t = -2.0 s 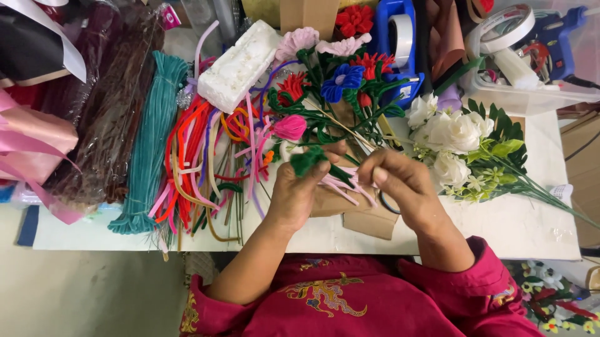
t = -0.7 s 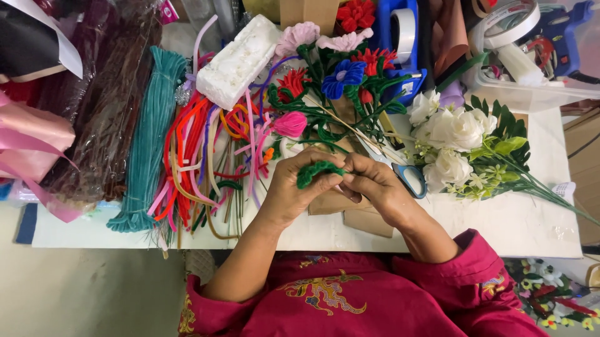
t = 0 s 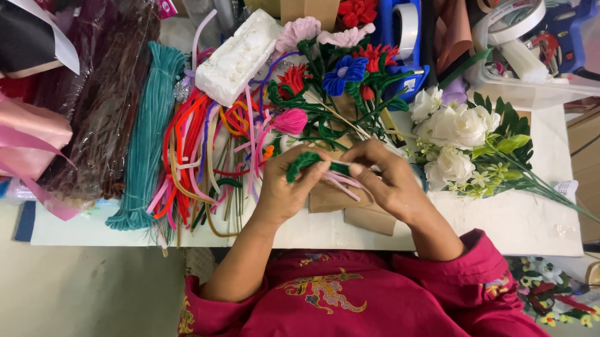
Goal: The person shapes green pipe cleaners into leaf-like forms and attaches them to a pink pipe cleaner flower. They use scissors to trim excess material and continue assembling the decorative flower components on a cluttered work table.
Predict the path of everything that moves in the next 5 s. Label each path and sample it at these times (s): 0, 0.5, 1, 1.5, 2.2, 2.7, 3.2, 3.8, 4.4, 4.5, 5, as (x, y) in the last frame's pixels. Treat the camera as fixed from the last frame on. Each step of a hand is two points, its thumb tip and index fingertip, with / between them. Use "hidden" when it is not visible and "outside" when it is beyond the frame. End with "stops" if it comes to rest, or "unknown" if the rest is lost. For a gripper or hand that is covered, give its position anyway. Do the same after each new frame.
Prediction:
ribbed green pipe cleaner leaf: (306, 164) (293, 154) (307, 173) (298, 166) (309, 194) (300, 172) (299, 164) (312, 182) (319, 154) (321, 156) (351, 183)
left hand: (328, 160)/(329, 158) (313, 151)/(315, 148) (330, 178)/(330, 177) (324, 158)/(323, 153) (342, 194)/(338, 190) (317, 160)/(319, 163) (316, 159)/(315, 160) (337, 178)/(333, 176) (345, 168)/(354, 170) (345, 169)/(356, 167) (354, 203)/(358, 221)
right hand: (353, 165)/(345, 158) (345, 171)/(350, 166) (360, 157)/(362, 164) (315, 174)/(318, 175) (339, 162)/(349, 177) (331, 182)/(329, 198) (346, 173)/(347, 182) (341, 179)/(333, 193) (340, 173)/(336, 175) (341, 176)/(335, 173) (368, 176)/(341, 147)

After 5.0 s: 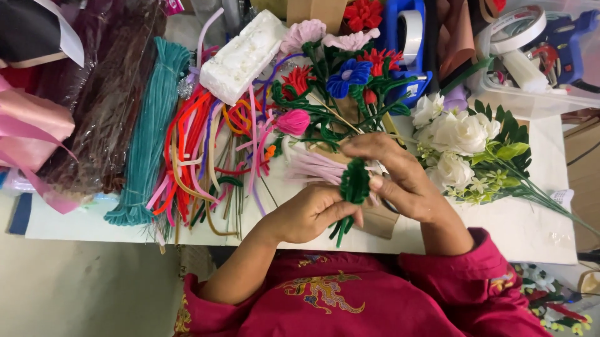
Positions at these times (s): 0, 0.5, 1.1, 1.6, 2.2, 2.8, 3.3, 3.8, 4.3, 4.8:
ribbed green pipe cleaner leaf: (353, 184) (352, 205) (357, 191) (360, 202) (362, 207) (323, 157) (321, 170) (330, 176) (321, 172) (285, 147)
left hand: (355, 204)/(359, 223) (357, 212)/(354, 233) (355, 208)/(354, 225) (359, 212)/(355, 230) (358, 211)/(351, 228) (338, 173)/(352, 167) (339, 190)/(346, 182) (345, 198)/(348, 198) (337, 190)/(337, 183) (303, 160)/(302, 153)
right hand: (371, 178)/(345, 149) (356, 186)/(348, 190) (392, 186)/(340, 177) (368, 179)/(360, 194) (371, 195)/(379, 212) (341, 189)/(325, 185) (342, 196)/(340, 213) (339, 195)/(346, 215) (334, 200)/(329, 211) (358, 175)/(352, 160)

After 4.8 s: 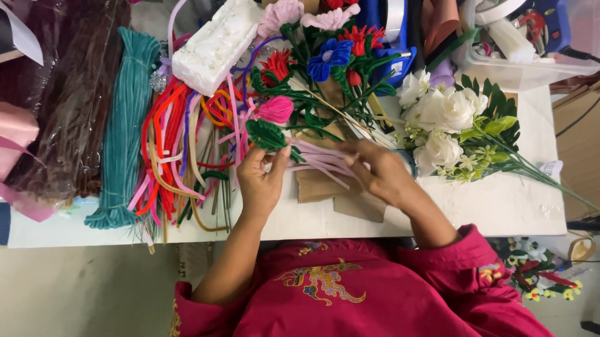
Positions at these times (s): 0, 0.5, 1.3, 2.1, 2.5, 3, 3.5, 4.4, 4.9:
ribbed green pipe cleaner leaf: (268, 137) (223, 118) (179, 132) (103, 153) (105, 160) (159, 151) (190, 110) (302, 82) (307, 100)
short green pipe cleaner: (216, 175) (216, 175) (216, 175) (216, 175) (212, 172) (221, 180) (266, 168) (339, 148) (328, 154)
left hand: (288, 149)/(286, 142) (245, 124)/(247, 118) (209, 133)/(210, 126) (137, 155)/(140, 147) (133, 164)/(139, 154) (179, 154)/(182, 150) (214, 124)/(212, 116) (316, 105)/(299, 84) (333, 163)/(332, 151)
right hand: (345, 161)/(338, 145) (374, 127)/(376, 125) (345, 152)/(348, 128) (266, 157)/(256, 144) (230, 191)/(223, 181) (239, 171)/(250, 169) (330, 120)/(327, 114) (374, 134)/(360, 134) (353, 156)/(335, 157)

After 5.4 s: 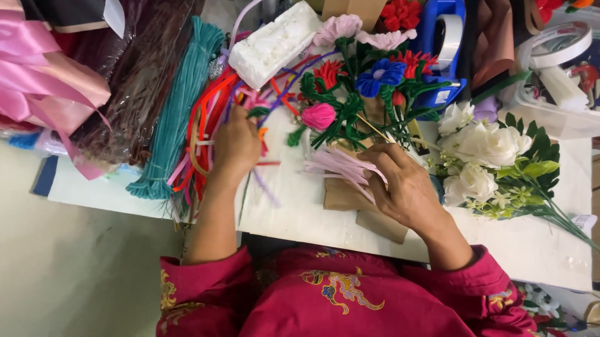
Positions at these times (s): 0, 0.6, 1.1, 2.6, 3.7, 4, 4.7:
smooth green pipe cleaner leaf: hidden hidden hidden hidden (348, 102) (338, 106) (321, 128)
short green pipe cleaner: (258, 112) (278, 109) (259, 104) (275, 133) stops
left hand: (256, 124)/(255, 122) (274, 119)/(275, 121) (254, 113)/(249, 111) (359, 137)/(342, 127) (330, 110)/(335, 103) (327, 125)/(320, 110) (328, 142)/(343, 148)
right hand: (367, 169)/(359, 158) (384, 164)/(380, 153) (448, 146)/(444, 140) (379, 146)/(371, 135) (373, 143)/(382, 148) (372, 144)/(368, 149) (351, 183)/(343, 197)

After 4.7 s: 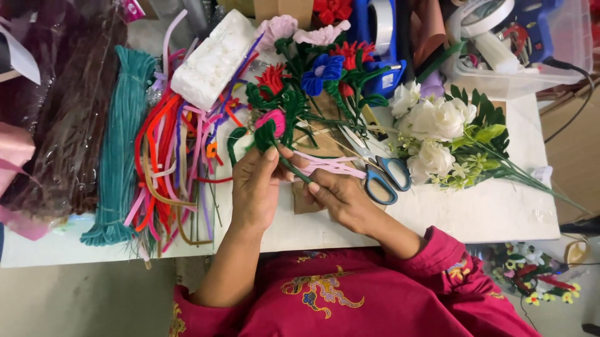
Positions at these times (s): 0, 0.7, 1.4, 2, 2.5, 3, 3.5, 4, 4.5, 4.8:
smooth green pipe cleaner leaf: (267, 136) (286, 148) (268, 143) (279, 140) hidden hidden hidden hidden (281, 141) (255, 144)
blue-handled scissors: (371, 160) (367, 159) (392, 150) (455, 141) (334, 163) (331, 166) (335, 166) (342, 168) (392, 160) (393, 173)
left hand: (275, 150)/(293, 152) (308, 170)/(316, 161) (280, 164)/(292, 156) (279, 163)/(297, 151) (295, 172)/(312, 179) (301, 172)/(311, 184) (312, 165)/(314, 181) (325, 166)/(326, 180) (282, 159)/(292, 166) (260, 155)/(276, 173)
right hand: (310, 185)/(307, 200) (379, 188)/(391, 172) (401, 176)/(430, 152) (486, 175)/(508, 133) (359, 192)/(368, 157) (362, 194)/(360, 154) (344, 187)/(364, 173) (350, 181)/(366, 180) (385, 181)/(410, 177) (387, 192)/(418, 209)

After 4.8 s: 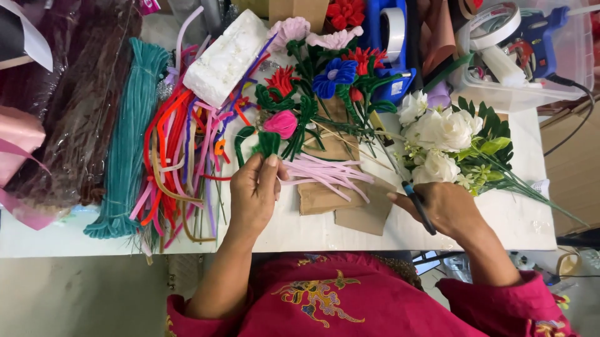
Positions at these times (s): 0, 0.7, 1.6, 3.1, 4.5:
smooth green pipe cleaner leaf: (268, 144) (226, 141) (214, 142) (244, 111) (241, 109)
blue-handled scissors: (404, 180) (393, 166) (400, 167) hidden (361, 173)
left hand: (272, 155)/(287, 174) (228, 153)/(241, 175) (218, 152)/(233, 177) (257, 128)/(252, 117) (253, 129)/(246, 113)
right hand: (392, 198)/(422, 217) (395, 186)/(413, 196) (391, 181)/(417, 203) (307, 72)/(314, 68) (308, 56)/(305, 43)

